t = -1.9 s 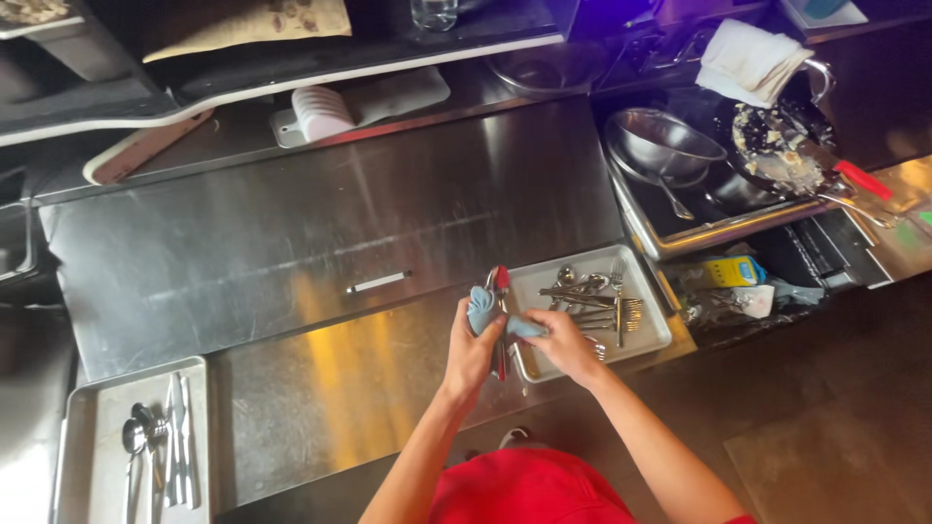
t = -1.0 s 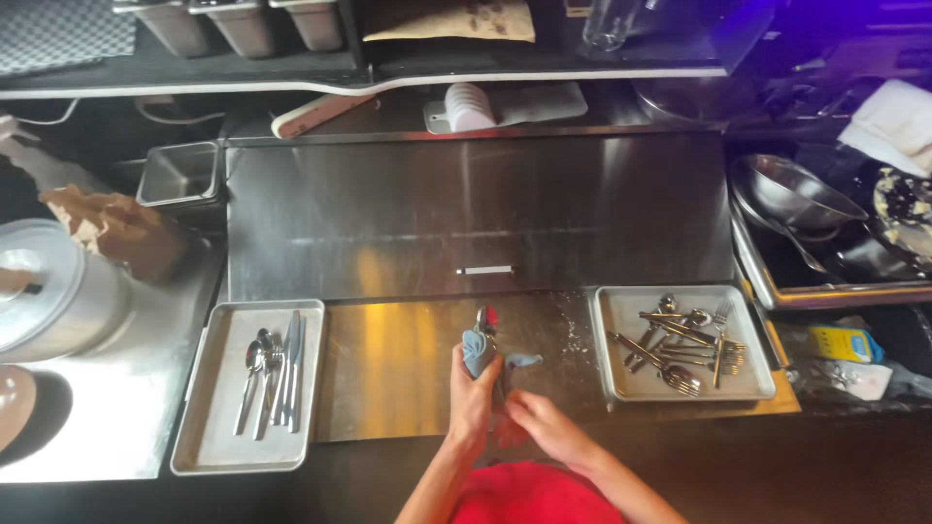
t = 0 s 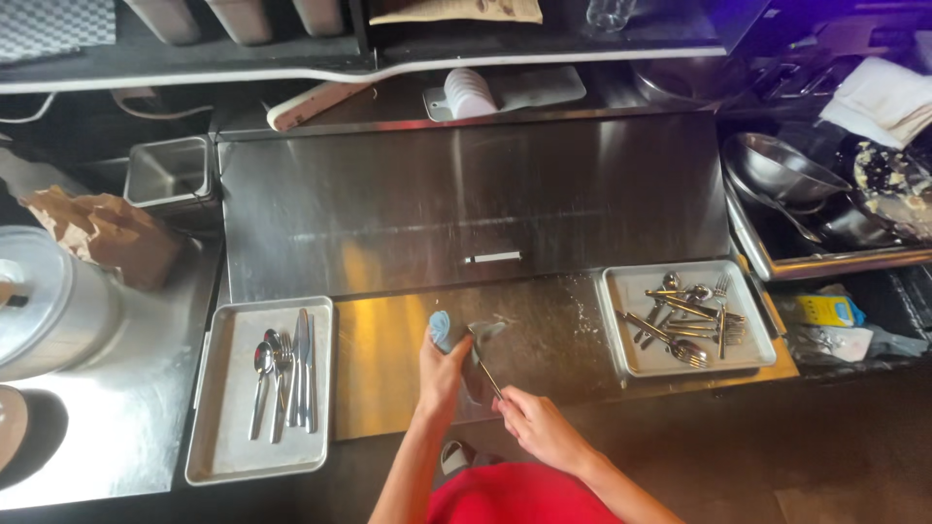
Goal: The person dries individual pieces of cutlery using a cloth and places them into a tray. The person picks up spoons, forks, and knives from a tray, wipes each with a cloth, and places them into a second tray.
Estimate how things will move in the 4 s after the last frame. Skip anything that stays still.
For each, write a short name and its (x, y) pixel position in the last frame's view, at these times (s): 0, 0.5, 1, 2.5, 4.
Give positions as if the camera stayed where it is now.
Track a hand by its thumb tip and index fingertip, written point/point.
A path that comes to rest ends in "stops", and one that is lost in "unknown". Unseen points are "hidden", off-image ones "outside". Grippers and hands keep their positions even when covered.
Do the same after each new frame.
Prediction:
blue cloth: (449, 335) (439, 328) (438, 334) (468, 363) (452, 383)
silver spoon: (489, 378) (483, 364) (481, 380) (476, 372) (471, 363)
left hand: (468, 338)/(459, 332) (461, 333)/(450, 328) (451, 338)/(442, 332) (475, 375)/(467, 359) (471, 397)/(458, 384)
right hand: (500, 404)/(503, 420) (499, 400)/(497, 417) (493, 405)/(497, 424) (501, 365)/(492, 369) (472, 328)/(471, 343)

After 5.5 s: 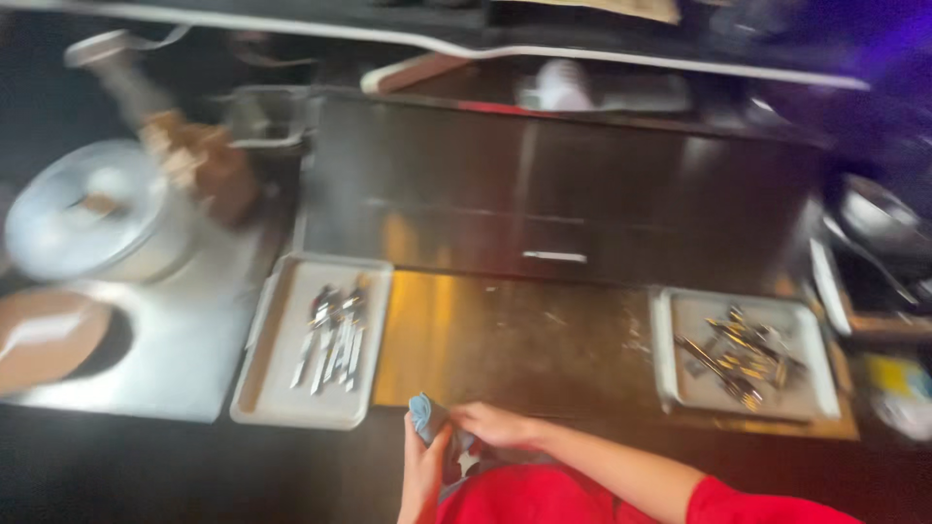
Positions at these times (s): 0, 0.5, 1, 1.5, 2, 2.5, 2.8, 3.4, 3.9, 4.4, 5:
blue cloth: (428, 419) (585, 404) (613, 395) (631, 401) (643, 380) (737, 310) (824, 293) (813, 300) (793, 345) (745, 357) (697, 351)
silver fork: (724, 373) (724, 373) (724, 373) (716, 373) (726, 363) (777, 339) (816, 319) (821, 318) (835, 313) (789, 307) (709, 291)
left hand: (447, 425)/(436, 419) (601, 421)/(596, 404) (629, 411)/(619, 401) (649, 414)/(637, 403) (661, 394)/(647, 381) (757, 326)/(743, 296) (845, 312)/(834, 279) (832, 316)/(811, 299) (814, 361)/(792, 345) (757, 369)/(759, 350) (713, 360)/(706, 328)
right hand: (447, 417)/(445, 438) (615, 424)/(603, 420) (786, 400)/(778, 404) (756, 405)/(758, 416) (766, 385)/(772, 388) (822, 327)/(817, 323) (851, 298)/(844, 296) (872, 280)/(866, 283) (884, 280)/(877, 278) (867, 316)/(858, 299) (709, 416)/(703, 377)

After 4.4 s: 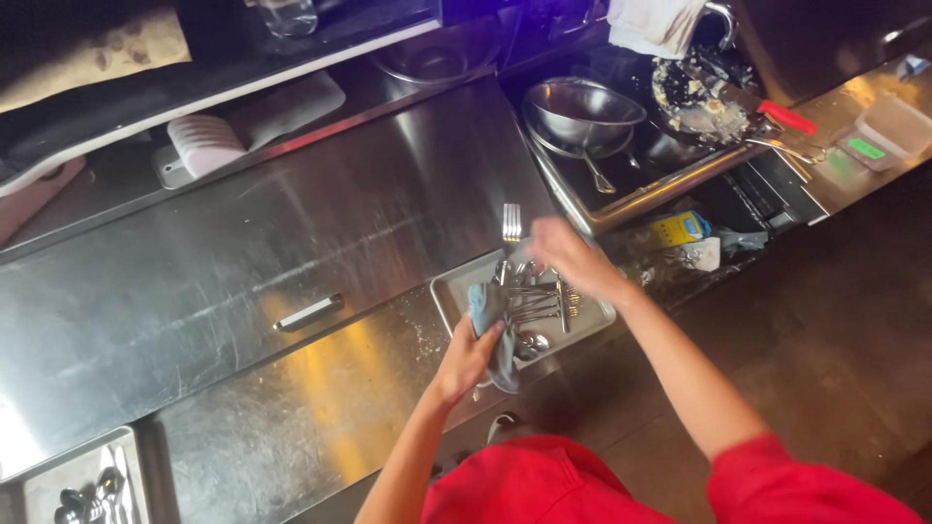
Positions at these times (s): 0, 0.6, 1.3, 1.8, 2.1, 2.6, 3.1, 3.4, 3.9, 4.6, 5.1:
blue cloth: (491, 323) (436, 350) (349, 410) (309, 454) (262, 462) (243, 454) (183, 446) outside outside outside (321, 487)
silver fork: (508, 253) (428, 281) (347, 344) (326, 362) (302, 426) (283, 478) (260, 481) (269, 496) outside outside outside
left hand: (501, 331)/(502, 308) (452, 351)/(439, 320) (368, 416)/(350, 385) (322, 464)/(323, 453) (231, 490)/(275, 445) (250, 458)/(238, 430) (212, 456)/(151, 430) (69, 522)/outside outside outside (325, 504)/(319, 478)
right hand: (536, 247)/(532, 231) (459, 413)/(457, 367) (379, 438)/(375, 389) (316, 396)/(311, 410) (304, 446)/(306, 466) (270, 505)/outside (261, 502)/outside (273, 513)/outside outside outside (343, 498)/(348, 513)

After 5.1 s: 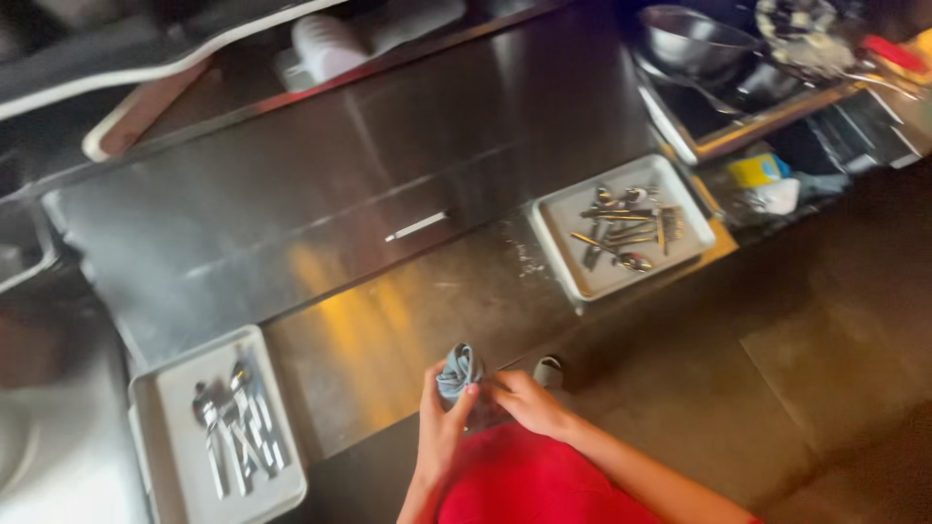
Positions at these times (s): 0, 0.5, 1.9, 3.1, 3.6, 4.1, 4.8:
blue cloth: (460, 374) (530, 344) (551, 310) (640, 137) (641, 177) (643, 206) (622, 216)
silver fork: (661, 226) (661, 226) (665, 208) (642, 153) (640, 158) (639, 169) (610, 173)
left hand: (473, 385)/(459, 365) (544, 357)/(535, 340) (570, 313)/(557, 303) (652, 139)/(631, 121) (654, 185)/(636, 163) (658, 215)/(642, 192) (629, 220)/(616, 202)
right hand: (479, 385)/(483, 400) (611, 324)/(600, 305) (683, 155)/(682, 164) (667, 104)/(665, 112) (667, 104)/(661, 113) (663, 110)/(654, 115) (635, 242)/(629, 239)

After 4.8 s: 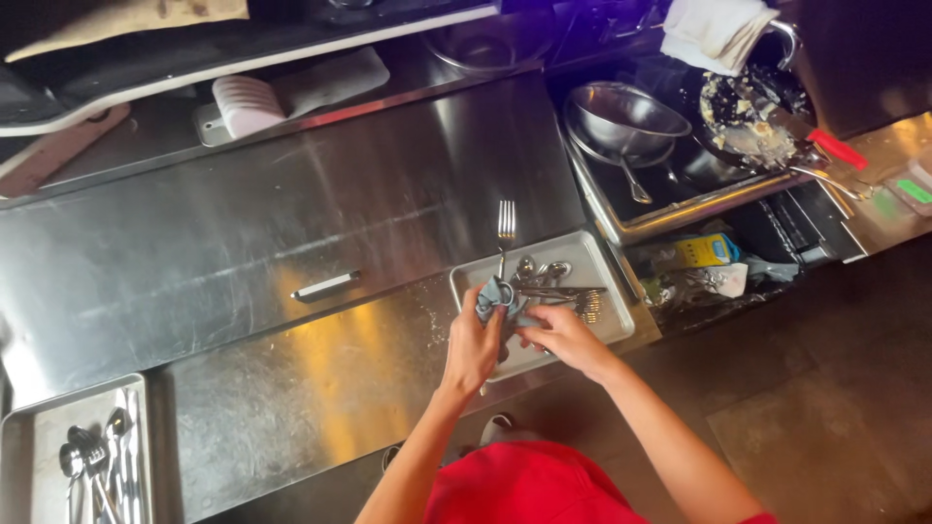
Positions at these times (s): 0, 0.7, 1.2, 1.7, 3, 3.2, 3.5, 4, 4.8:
blue cloth: (502, 303) (425, 341) (346, 341) (344, 342) (217, 476) (206, 507) (191, 494) (229, 452) (163, 521)
silver fork: (504, 253) (447, 303) (386, 367) (362, 395) (321, 403) (280, 418) (210, 505) (247, 499) (167, 474)
left hand: (502, 311)/(496, 288) (435, 354)/(423, 329) (322, 349)/(329, 320) (360, 352)/(341, 321) (239, 480)/(225, 466) (225, 508)/(216, 496) (178, 502)/(197, 481) (240, 459)/(231, 439) outside/(152, 505)
right hand: (517, 331)/(511, 326) (439, 309)/(432, 319) (385, 352)/(382, 367) (349, 395)/(349, 412) (328, 425)/(325, 427) (285, 440)/(285, 434) (224, 523)/(233, 519) (249, 463)/(247, 458) (152, 419)/(165, 420)

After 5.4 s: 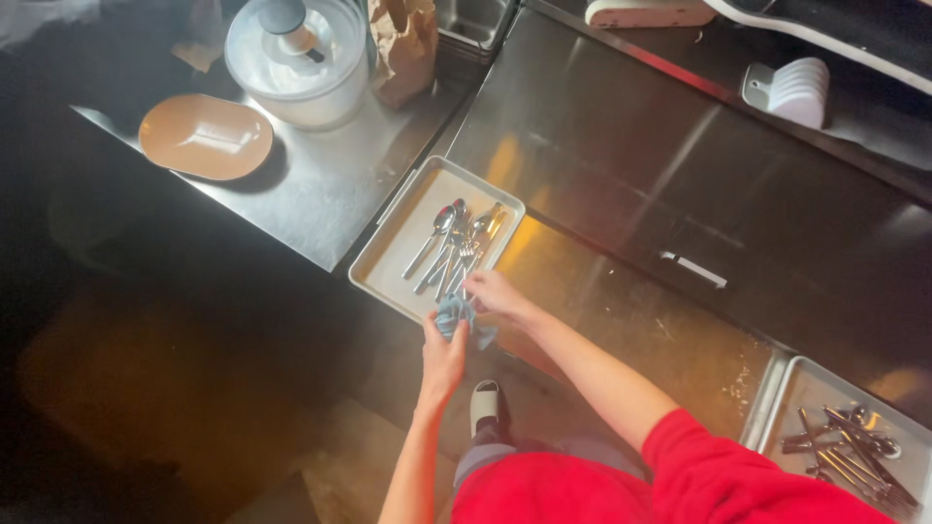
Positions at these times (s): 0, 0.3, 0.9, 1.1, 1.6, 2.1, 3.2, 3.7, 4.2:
blue cloth: (457, 317) (455, 351) (564, 351) (634, 390) (732, 460) (748, 463) (757, 463) (817, 436) outside
silver fork: (466, 281) (453, 250) (451, 258) stops
silver spoon: (815, 457) (815, 457) (815, 457) (815, 457) (815, 457) (815, 457) (816, 457) (885, 459) outside
left hand: (465, 321)/(444, 307) (459, 350)/(443, 342) (569, 353)/(568, 345) (641, 398)/(641, 389) (736, 468)/(734, 459) (753, 471)/(744, 466) (763, 472)/(751, 467) (821, 449)/(815, 430) outside
right hand: (461, 284)/(462, 292) (451, 245)/(462, 245) (579, 366)/(561, 357) (640, 407)/(631, 408) (806, 518)/(798, 504) (896, 510)/(881, 512) (849, 505)/(840, 506) (929, 485)/(921, 483) outside

